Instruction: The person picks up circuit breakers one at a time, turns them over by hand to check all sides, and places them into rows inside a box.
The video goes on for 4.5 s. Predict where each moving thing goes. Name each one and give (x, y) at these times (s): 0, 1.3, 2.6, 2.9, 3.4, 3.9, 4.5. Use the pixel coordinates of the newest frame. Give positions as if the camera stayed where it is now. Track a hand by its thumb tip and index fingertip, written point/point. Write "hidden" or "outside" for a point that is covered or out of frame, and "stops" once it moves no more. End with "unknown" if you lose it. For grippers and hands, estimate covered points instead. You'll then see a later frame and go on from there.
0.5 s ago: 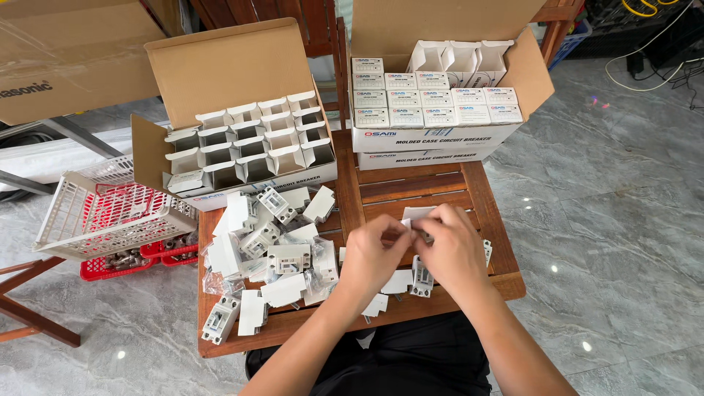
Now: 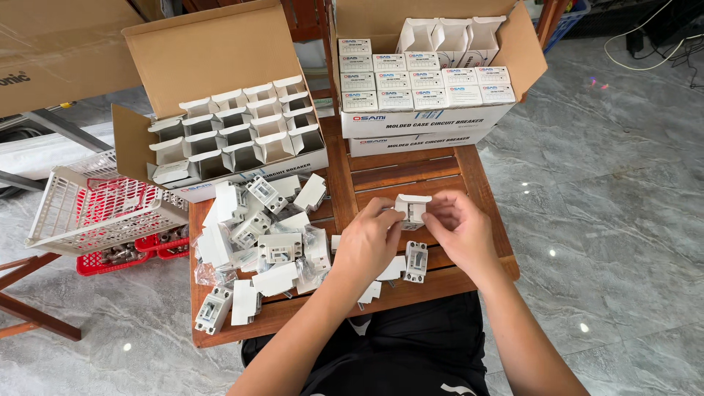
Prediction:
small white box with a circuit breaker inside: (412, 211) (408, 214) (397, 30) (393, 46) stops
small white box with open flap: (417, 37) (417, 37) hidden hidden (414, 39) (443, 3) (401, 211)
left hand: (395, 226)/(401, 220) (390, 230)/(396, 216) (370, 51)/(379, 30) (375, 72)/(375, 65) (414, 76)/(402, 57) (409, 82)/(396, 69) (399, 231)/(387, 206)
right hand: (425, 218)/(433, 199) (415, 228)/(405, 199) (401, 45)/(395, 30) (416, 36)/(405, 37) (427, 29)/(429, 18) outside (416, 213)/(423, 170)

